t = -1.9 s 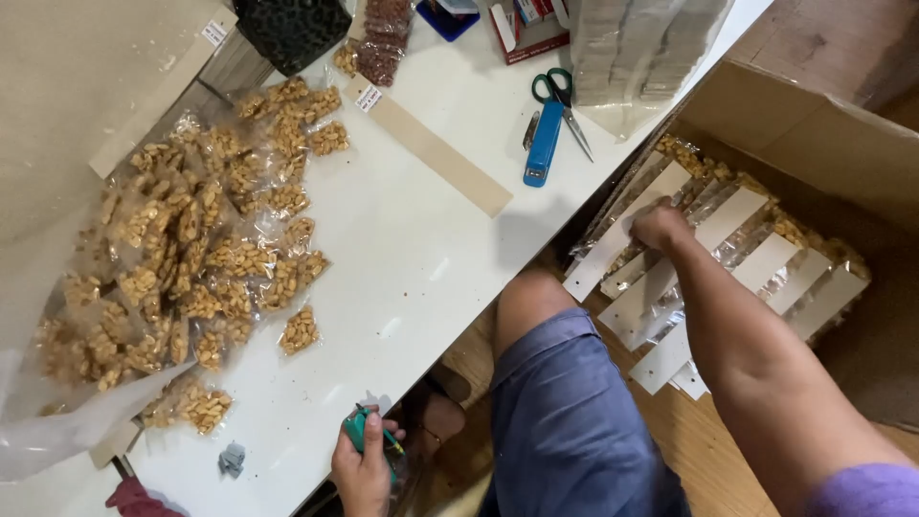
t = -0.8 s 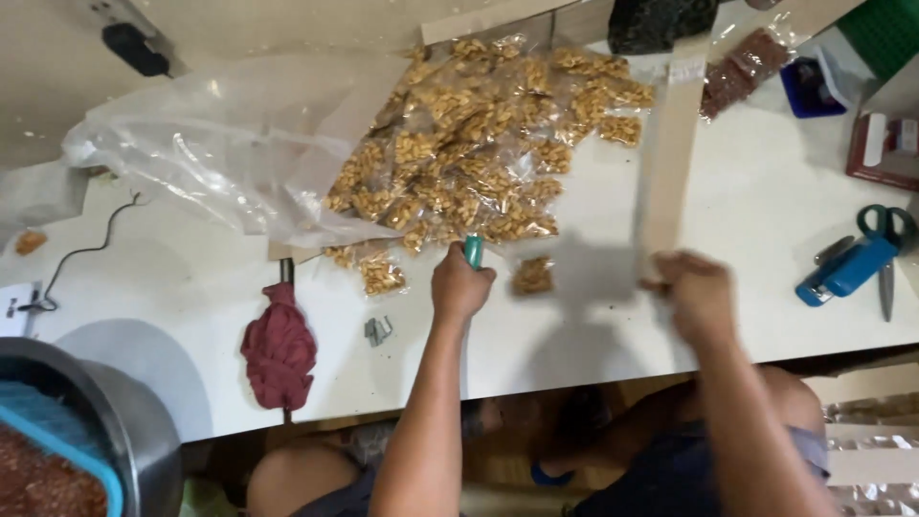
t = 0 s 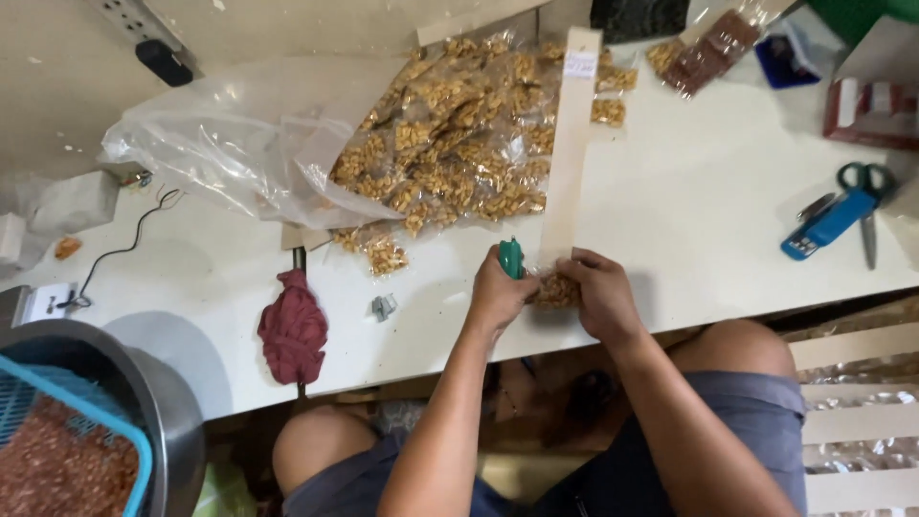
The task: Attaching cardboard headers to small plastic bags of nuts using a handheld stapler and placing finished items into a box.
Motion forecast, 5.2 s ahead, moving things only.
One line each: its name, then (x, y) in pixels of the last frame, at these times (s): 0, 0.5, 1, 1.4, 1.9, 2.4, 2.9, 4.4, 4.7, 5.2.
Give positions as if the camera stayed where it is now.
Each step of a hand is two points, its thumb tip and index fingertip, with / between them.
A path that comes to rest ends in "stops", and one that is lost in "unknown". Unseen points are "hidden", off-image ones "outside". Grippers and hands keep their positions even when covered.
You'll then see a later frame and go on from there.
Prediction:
green handheld stapler: (511, 258) (479, 244) (503, 216) (530, 209) (508, 237) (502, 210) (435, 247) (442, 240) (471, 246) (506, 195)
labelled cardboard header strip: (570, 155) (532, 155) (565, 150) (558, 174) (548, 149) (516, 147) (536, 180) (536, 180) (535, 184) (604, 157)
small bag of nuts: hidden hidden (519, 195) (530, 266) (553, 276) (541, 280) (554, 284) (554, 284) (547, 284) (561, 269)
left hand: (531, 284)/(521, 260) (510, 246)/(499, 241) (510, 233)/(496, 206) (526, 248)/(539, 205) (539, 249)/(524, 239) (520, 189)/(529, 199) (433, 252)/(430, 246) (431, 248)/(431, 233) (459, 258)/(462, 241) (515, 210)/(505, 188)
right hand: (550, 257)/(555, 250) (538, 271)/(543, 249) (556, 263)/(557, 251) (564, 235)/(552, 243) (561, 250)/(559, 255) (547, 259)/(547, 257) (830, 313)/(839, 298) (818, 348)/(830, 316) (556, 254)/(572, 245) (592, 222)/(592, 224)

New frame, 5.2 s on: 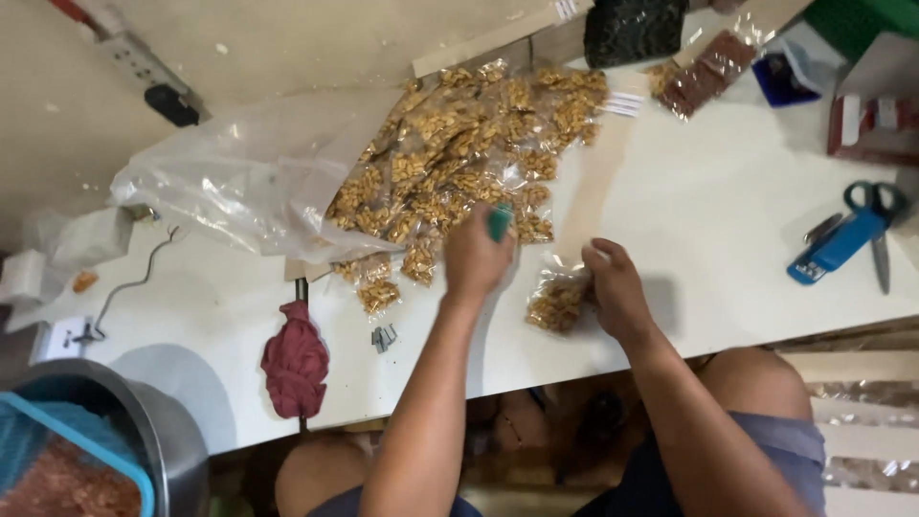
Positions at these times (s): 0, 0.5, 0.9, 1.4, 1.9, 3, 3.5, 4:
green handheld stapler: (498, 223) (502, 292) (468, 261) (474, 253) (486, 280) (440, 239) (498, 236) (475, 230)
labelled cardboard header strip: (597, 180) (522, 197) (515, 192) (519, 191) (532, 204) (523, 220) (529, 217) (511, 228)
small bag of nuts: (550, 314) (539, 332) (539, 344) (542, 344) (546, 352) (544, 357) (551, 363) (540, 367)
small bag of nuts: (557, 294) (539, 315) (536, 327) (539, 328) (544, 338) (543, 341) (550, 347) (538, 352)
small bag of nuts: (528, 227) (536, 291) (529, 303) (532, 306) (543, 322) (540, 323) (547, 330) hidden
small bag of nuts: hidden (420, 266) (420, 266) (420, 266) (537, 297) (534, 299) (542, 310) hidden
small bag of nuts: hidden hidden hidden hidden hidden (458, 225) (534, 285) (527, 311)
left hand: (508, 237)/(498, 216) (518, 297)/(511, 279) (494, 255)/(491, 256) (470, 256)/(463, 253) (524, 290)/(512, 286) (441, 255)/(440, 242) (522, 254)/(507, 233) (490, 206)/(508, 218)
right hand: (587, 246)/(588, 247) (539, 267)/(540, 269) (525, 282)/(533, 279) (535, 283)/(539, 272) (546, 256)/(539, 273) (541, 260)/(536, 264) (534, 269)/(535, 270) (528, 278)/(527, 273)

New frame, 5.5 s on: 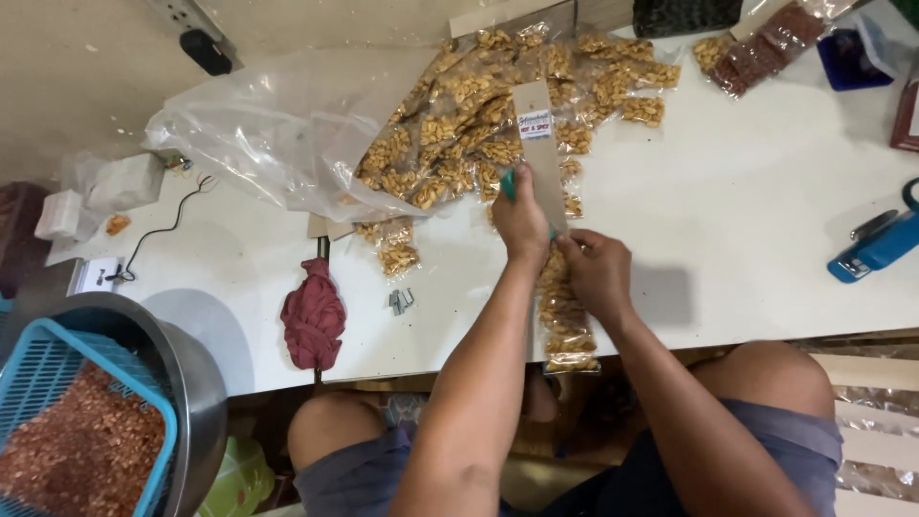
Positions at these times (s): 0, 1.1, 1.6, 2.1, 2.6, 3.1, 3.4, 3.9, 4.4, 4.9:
green handheld stapler: (510, 188) (464, 288) (454, 251) (470, 224) (487, 189) (517, 207) (516, 211) (525, 173) (504, 164) (518, 163)
labelled cardboard header strip: (547, 208) (576, 240) (576, 240) (565, 249) (556, 239) (566, 231) (568, 232) (562, 237) (579, 244) (576, 241)
small bag of nuts: (572, 359) (565, 358) (565, 358) (560, 366) stops
small bag of nuts: hidden (505, 215) (505, 215) (505, 215) (505, 243) (562, 255) (564, 256) (561, 263) (574, 264) hidden
small bag of nuts: hidden hidden hidden hidden hidden hidden hidden hidden (549, 182) (574, 235)
left hand: (530, 165)/(542, 179) (473, 273)/(483, 285) (479, 251)/(468, 261) (497, 236)/(457, 228) (516, 223)/(500, 180) (544, 221)/(530, 210) (541, 224)/(527, 215) (546, 152)/(557, 166) (547, 180)/(530, 173) (547, 148)/(541, 165)

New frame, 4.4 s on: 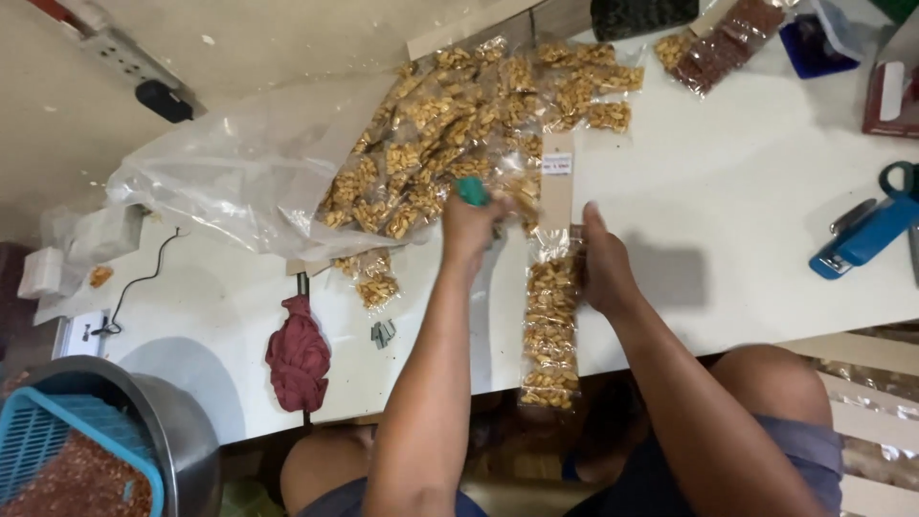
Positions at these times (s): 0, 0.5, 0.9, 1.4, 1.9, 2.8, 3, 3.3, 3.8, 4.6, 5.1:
green handheld stapler: (471, 191) (483, 190) (500, 190) (500, 233) (498, 201) (505, 192) (427, 212) (507, 200) (510, 188) (475, 294) (428, 368)
labelled cardboard header strip: (554, 266) (552, 263) (549, 270) (551, 269) (551, 272) (547, 280) (553, 283) (541, 279) (557, 281) (573, 280) (819, 390)
small bag of nuts: (518, 205) (550, 255) (546, 264) (553, 263) hidden hidden hidden hidden hidden hidden hidden
small bag of nuts: hidden hidden hidden (547, 221) (546, 244) (541, 258) (550, 259) (540, 261) hidden hidden hidden
small bag of nuts: hidden hidden hidden hidden hidden hidden (392, 218) (496, 251) (555, 238) (572, 266) hidden
left hand: (516, 204)/(499, 197) (509, 175)/(508, 189) (526, 194)/(509, 192) (523, 225)/(521, 222) (535, 211)/(514, 206) (527, 165)/(533, 186) (424, 222)/(410, 214) (492, 223)/(508, 187) (540, 208)/(524, 192) (487, 264)/(492, 274) (422, 336)/(434, 346)
right hand: (580, 200)/(559, 233) (564, 235)/(563, 240) (551, 235)/(552, 228) (605, 185)/(552, 216) (545, 226)/(550, 220) (548, 232)/(549, 227) (555, 229)/(557, 224) (527, 241)/(532, 207) (560, 211)/(557, 211) (559, 225)/(567, 244) unknown

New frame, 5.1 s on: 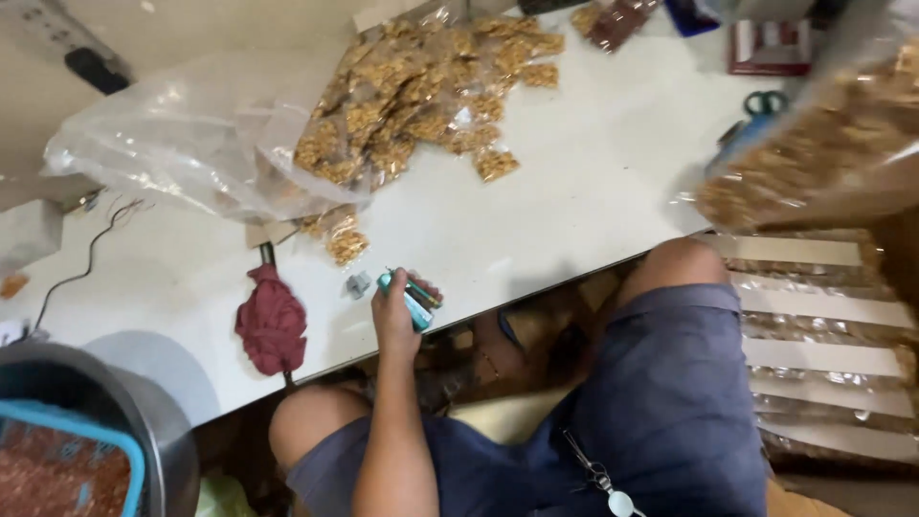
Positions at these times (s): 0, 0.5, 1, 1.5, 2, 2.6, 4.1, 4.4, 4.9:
green handheld stapler: (411, 299) (410, 297) (409, 300) (406, 294) (404, 271) (403, 243) stops
labelled cardboard header strip: (725, 239) (839, 297) (800, 275) (800, 275) hidden hidden hidden hidden hidden
labelled cardboard header strip: hidden hidden hidden hidden outside outside (523, 139) stops
large clear plastic bag: (208, 144) (208, 144) (208, 144) (208, 144) (208, 144) (208, 144) (208, 144) (255, 128) (283, 153)
left hand: (402, 268)/(413, 278) (410, 272)/(418, 278) (410, 274)/(422, 283) (410, 267)/(412, 275) (443, 207)/(420, 189) (452, 199)/(446, 208) (436, 165)/(442, 156) (258, 31)/(234, 8) (360, 97)/(343, 70)

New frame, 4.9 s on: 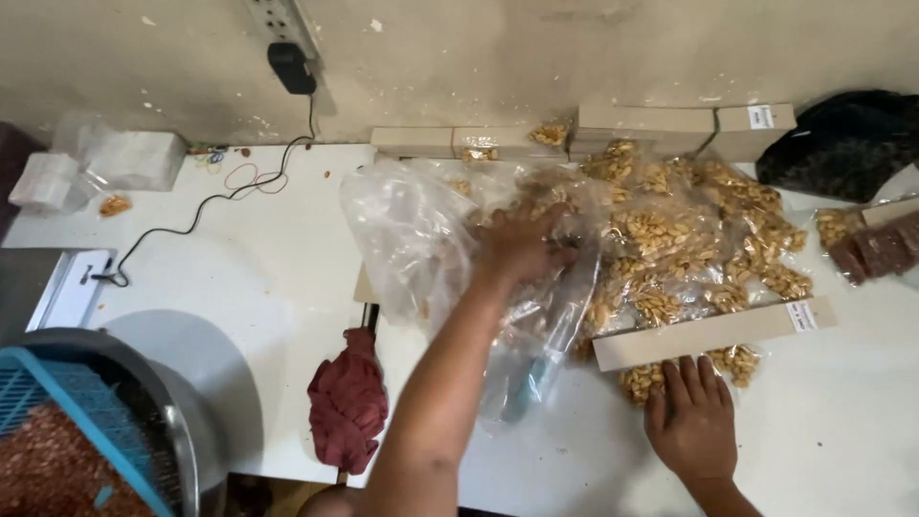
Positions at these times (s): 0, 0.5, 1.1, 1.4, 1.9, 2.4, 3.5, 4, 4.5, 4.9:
bundle of cardboard strips: (467, 142) (468, 147) (486, 154) (489, 160) (494, 166) (584, 86) outside outside outside outside
left hand: (583, 255)/(569, 201) (479, 144)/(474, 134) (469, 173)/(472, 145) (475, 192)/(497, 148) (473, 178)/(503, 157) (539, 112)/(575, 69) outside outside outside outside
right hand: (659, 395)/(668, 365) (661, 394)/(673, 365) (662, 396)/(672, 373) (662, 395)/(673, 373) (664, 391)/(671, 371) (667, 391)/(676, 367) outside outside outside (828, 463)/(854, 472)

